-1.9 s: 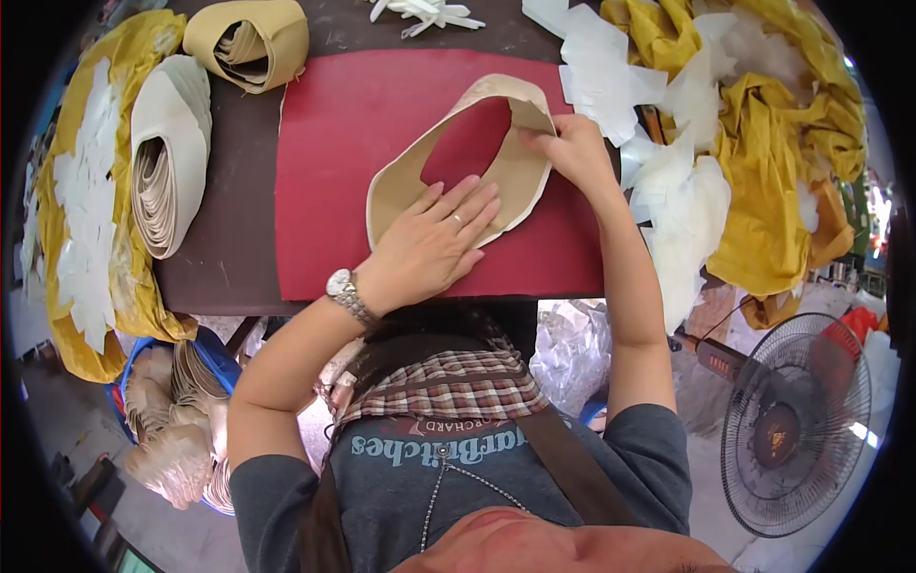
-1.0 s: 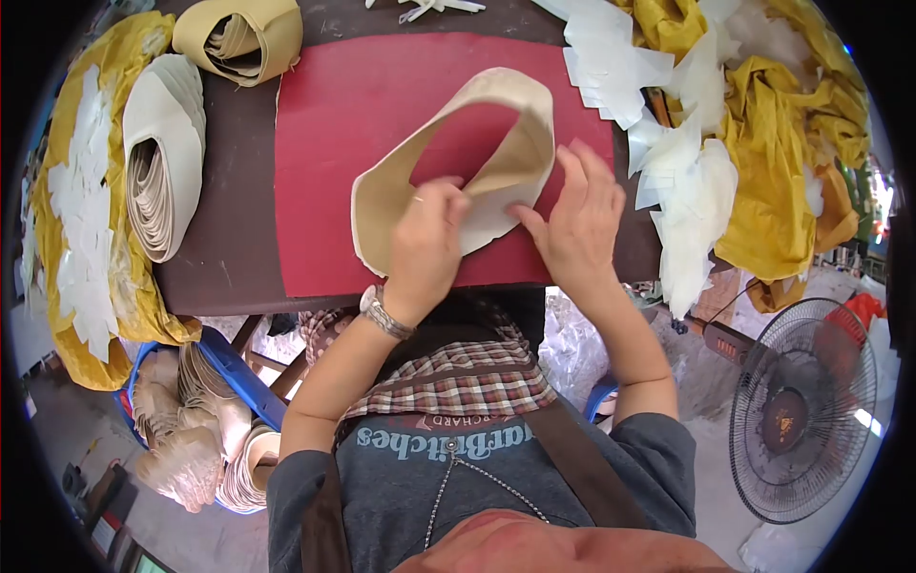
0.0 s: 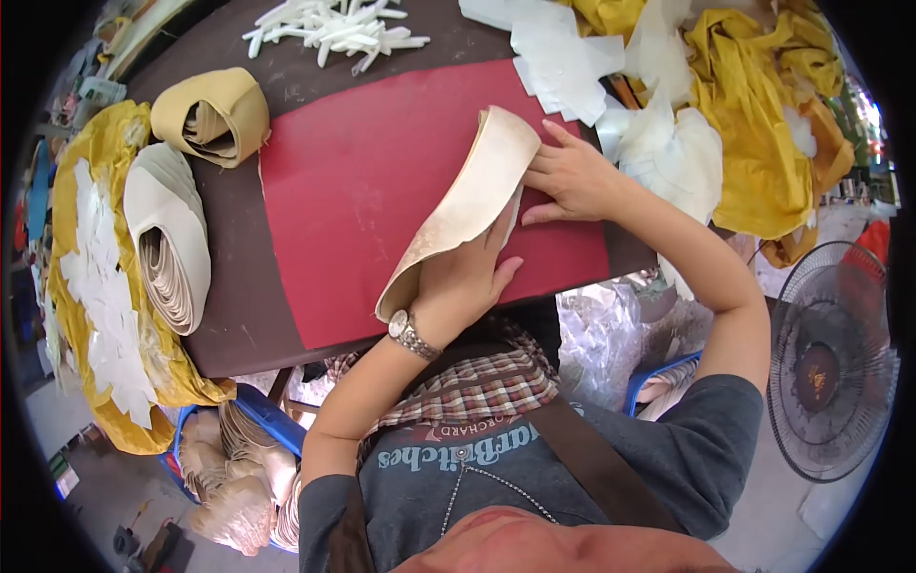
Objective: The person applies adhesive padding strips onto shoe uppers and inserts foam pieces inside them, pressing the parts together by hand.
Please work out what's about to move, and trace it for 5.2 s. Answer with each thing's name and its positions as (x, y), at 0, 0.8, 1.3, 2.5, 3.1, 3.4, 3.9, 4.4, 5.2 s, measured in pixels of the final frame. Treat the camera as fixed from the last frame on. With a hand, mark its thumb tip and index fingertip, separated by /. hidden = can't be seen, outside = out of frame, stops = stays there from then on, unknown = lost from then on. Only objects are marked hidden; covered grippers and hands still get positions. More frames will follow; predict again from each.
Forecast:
cream shoe upper with tan lining: (465, 201) outside outside stops
cream shoe upper with white inside: (166, 212) (166, 212) (166, 212) (166, 212) (166, 212) (166, 212) (166, 212) (206, 296) (438, 213)
notched white adhesive heel sheet: hidden hidden hidden (566, 68) (406, 141) (508, 173) (535, 61) stops
left hand: (516, 264)/(505, 201) (270, 154)/(240, 144) (282, 100)/(258, 77) (571, 84)/(562, 89) (363, 162)/(370, 173) (487, 208)/(489, 182) (205, 328)/(190, 325) (258, 355)/(243, 334) (623, 264)/(651, 231)
right hand: (525, 218)/(503, 167) outside (541, 23)/(545, 15) (595, 99)/(594, 98) (610, 109)/(630, 75) (497, 174)/(497, 142) (507, 53)/(532, 17) (487, 216)/(491, 190) (684, 197)/(681, 175)

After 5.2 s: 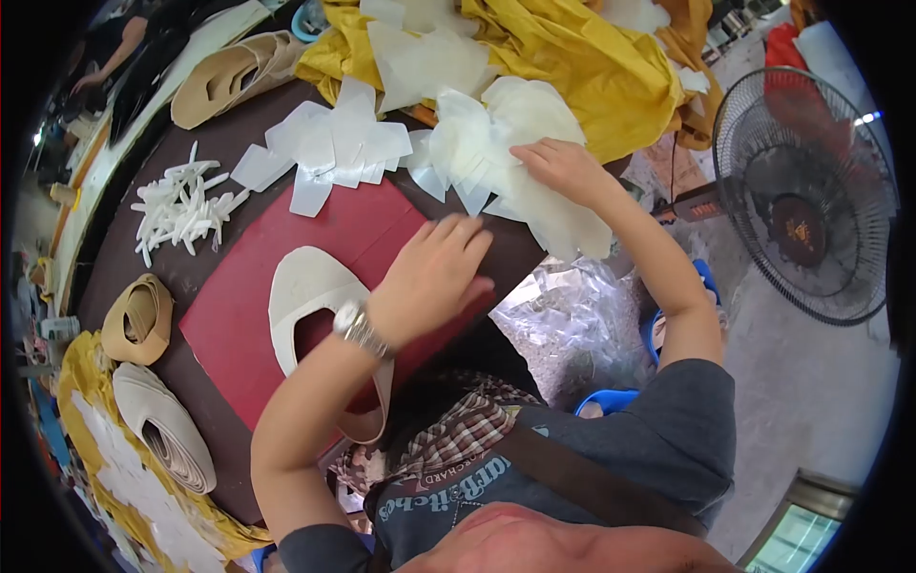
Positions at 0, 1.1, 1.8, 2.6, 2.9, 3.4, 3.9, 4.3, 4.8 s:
cream shoe upper with white inside: (323, 318) (323, 318) (323, 318) (323, 318) (335, 368) (339, 371) (279, 346) (298, 304) (298, 304)
notched white adhesive heel sheet: (332, 149) (332, 149) (332, 149) (332, 149) (332, 149) (332, 149) (332, 149) (337, 128) (377, 71)
rounded white adhesive toe pad: hidden hidden (504, 106) (290, 345) (299, 331) (297, 326) (233, 315) stops
left hand: (484, 285)/(490, 239) (482, 235)/(481, 197) (430, 225)/(430, 181) (258, 389)/(257, 371) (267, 358)/(258, 351) (273, 359)/(263, 359) (265, 360)/(256, 351) (369, 203)/(353, 178) (358, 305)/(320, 256)
right hand: (534, 169)/(515, 152) (533, 111)/(513, 103) (538, 88)/(526, 92) (273, 347)/(261, 329) (297, 312)/(308, 309) (307, 308)/(306, 293) (300, 231)/(291, 212) (315, 149)/(326, 148) (409, 71)/(411, 58)

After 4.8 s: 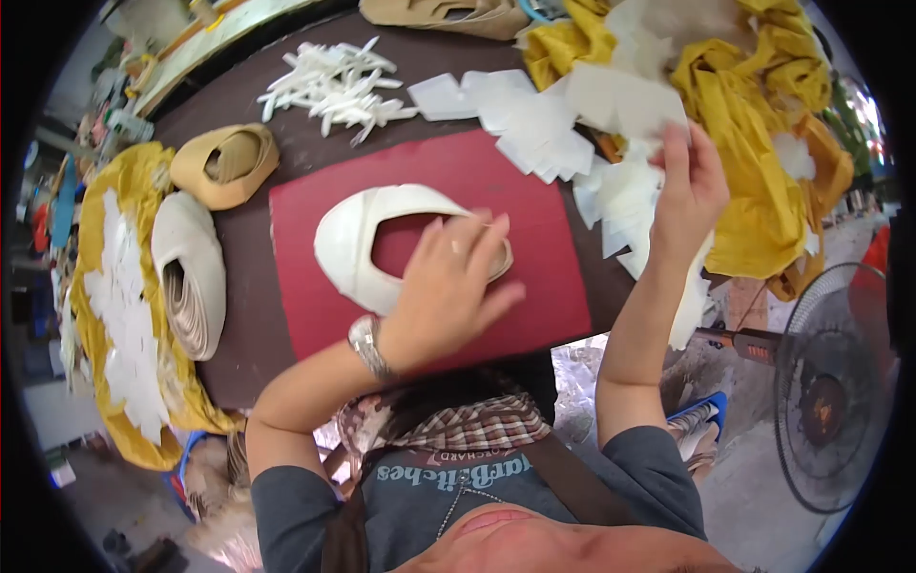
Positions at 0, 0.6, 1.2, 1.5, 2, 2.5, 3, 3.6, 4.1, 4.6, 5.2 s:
cream shoe upper with white inside: (394, 244) (394, 244) (304, 225) (285, 224) (317, 217) (406, 266) (356, 268) (359, 280) (359, 280) (377, 290) (372, 322)
notched white adhesive heel sheet: (625, 100) (415, 316) (431, 323) (369, 265) (381, 276) (427, 279) hidden hidden hidden (383, 315) (397, 338)
rounded white adhesive toe pad: (339, 241) (339, 241) (289, 174) (271, 181) (299, 170) (377, 241) (337, 236) (335, 237) (335, 237) (337, 269) (353, 286)
small white foam strip: hidden hidden hidden hidden hidden hidden hidden (323, 117) (386, 109) (401, 327) (369, 314)
left hand: (505, 281)/(506, 220) (396, 341)/(404, 312) (341, 290)/(330, 285) (330, 304)/(334, 257) (345, 294)/(348, 260) (408, 305)/(409, 272) (385, 355)/(346, 291) (317, 132)/(287, 110) (318, 159)/(308, 117) (350, 309)/(354, 292) (385, 323)/(384, 299)
right hand: (668, 128)/(667, 115) (451, 359)/(459, 307) (427, 318)/(421, 287) (362, 272)/(352, 241) (366, 270)/(372, 221) (401, 243)/(451, 182) (421, 195)/(424, 185) (326, 106)/(327, 99) (382, 92)/(375, 107) (424, 320)/(407, 306) (382, 306)/(381, 297)

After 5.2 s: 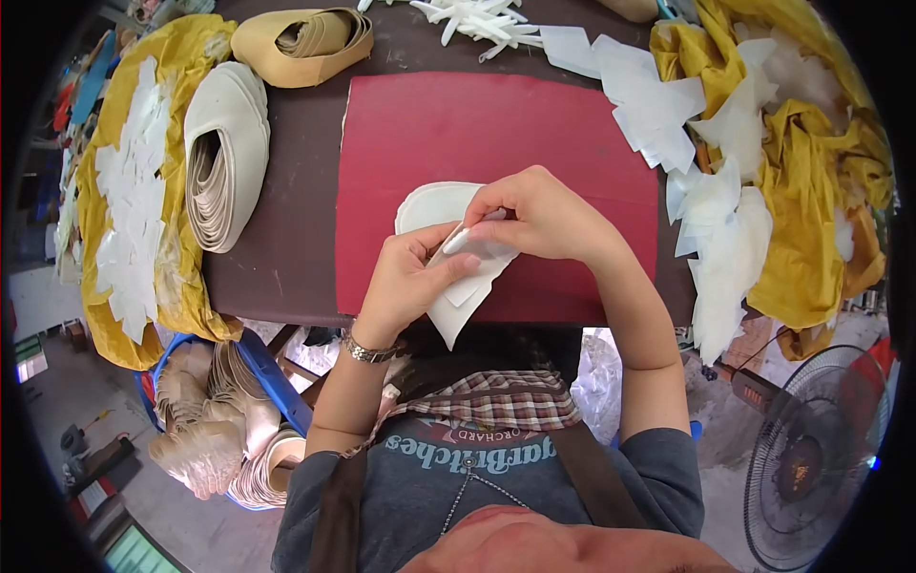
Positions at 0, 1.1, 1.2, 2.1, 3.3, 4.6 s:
cream shoe upper with white inside: (444, 251) (475, 252) (490, 256) (553, 251) (583, 189) (597, 187)
notched white adhesive heel sheet: (475, 275) (505, 285) (525, 292) (528, 363) hidden hidden
rounded white adhesive toe pad: (429, 205) (447, 214) (471, 217) (497, 188) (564, 130) (580, 121)
small white foam strip: (459, 239) (505, 242) (518, 258) hidden hidden hidden
nested stack of tan linings: (305, 43) (305, 43) (305, 43) (305, 43) (305, 43) (277, 53)
left hand: (474, 255)/(472, 228) (486, 266)/(492, 238) (497, 275)/(507, 247) (417, 232)/(406, 192) (303, 237)/(283, 214) (256, 97)/(257, 102)
right hand: (479, 234)/(478, 225) (531, 235)/(552, 223) (542, 241)/(567, 211) (550, 323)/(521, 301) (550, 260)/(560, 244) (330, 125)/(330, 125)

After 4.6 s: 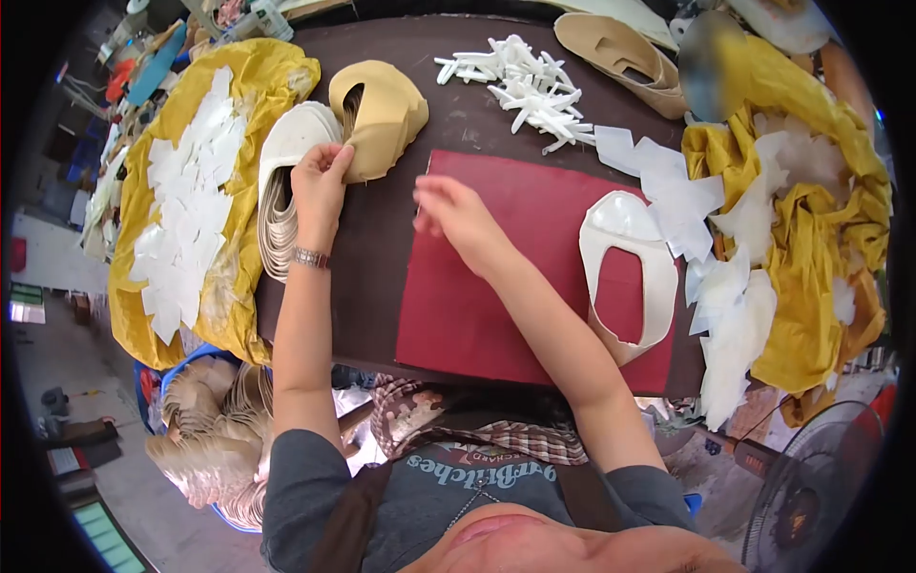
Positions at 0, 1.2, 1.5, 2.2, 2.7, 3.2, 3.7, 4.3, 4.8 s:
cream shoe upper with white inside: (627, 272) (627, 272) (627, 272) (635, 328) (593, 294) (576, 314) (569, 323) (500, 288) (461, 277)
tan shoe lining: (381, 119) (391, 141) (470, 283) (512, 294) (513, 301) (517, 315) (509, 304) (493, 249) (455, 266)
nested stack of tan linings: (369, 109) (391, 146) stops
left hand: (348, 147)/(346, 152) (369, 156)/(364, 141) (467, 326)/(480, 307) (519, 331)/(542, 321) (543, 332)/(573, 326) (561, 417)/(567, 398) (544, 412)/(546, 402) (510, 414)/(521, 362) (508, 357)/(527, 327)
right hand: (420, 193)/(414, 191) (446, 178)/(442, 158) (524, 330)/(520, 328) (625, 393)/(619, 358) (585, 354)/(580, 314) (554, 401)/(578, 339) (573, 333)/(567, 300) (547, 407)/(518, 341) (528, 306)/(536, 286)

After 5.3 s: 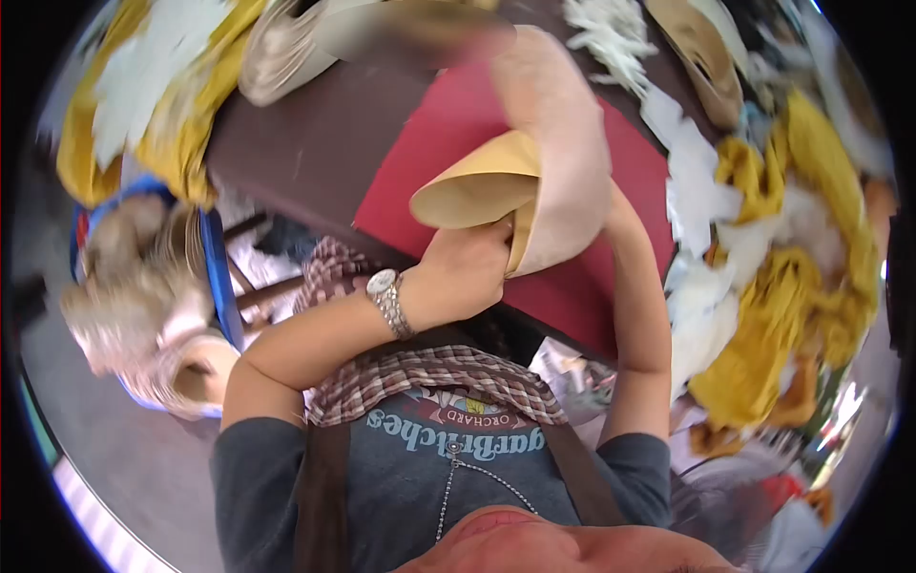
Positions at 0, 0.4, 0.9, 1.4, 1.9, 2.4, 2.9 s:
cream shoe upper with white inside: (555, 158) (518, 143) (497, 141) (455, 219) (521, 240) (546, 207) (564, 219)
rounded white adhesive toe pad: hidden hidden hidden (466, 143) (526, 143) (540, 128) (533, 131)
tan shoe lining: (477, 183) (437, 169) (416, 131) (459, 236) (523, 232) (562, 216) (553, 231)
left hand: (505, 262)/(533, 233) (507, 264)/(521, 236) (489, 258)/(497, 229) (436, 340)/(445, 296) (414, 320)/(393, 212) (545, 176)/(539, 186) (534, 213)/(538, 206)
right hand: (539, 178)/(531, 157) (515, 181)/(508, 165) (480, 169)/(483, 134) (463, 245)/(470, 226) (569, 212)/(540, 215) (530, 315)/(532, 287) (561, 317)/(587, 285)

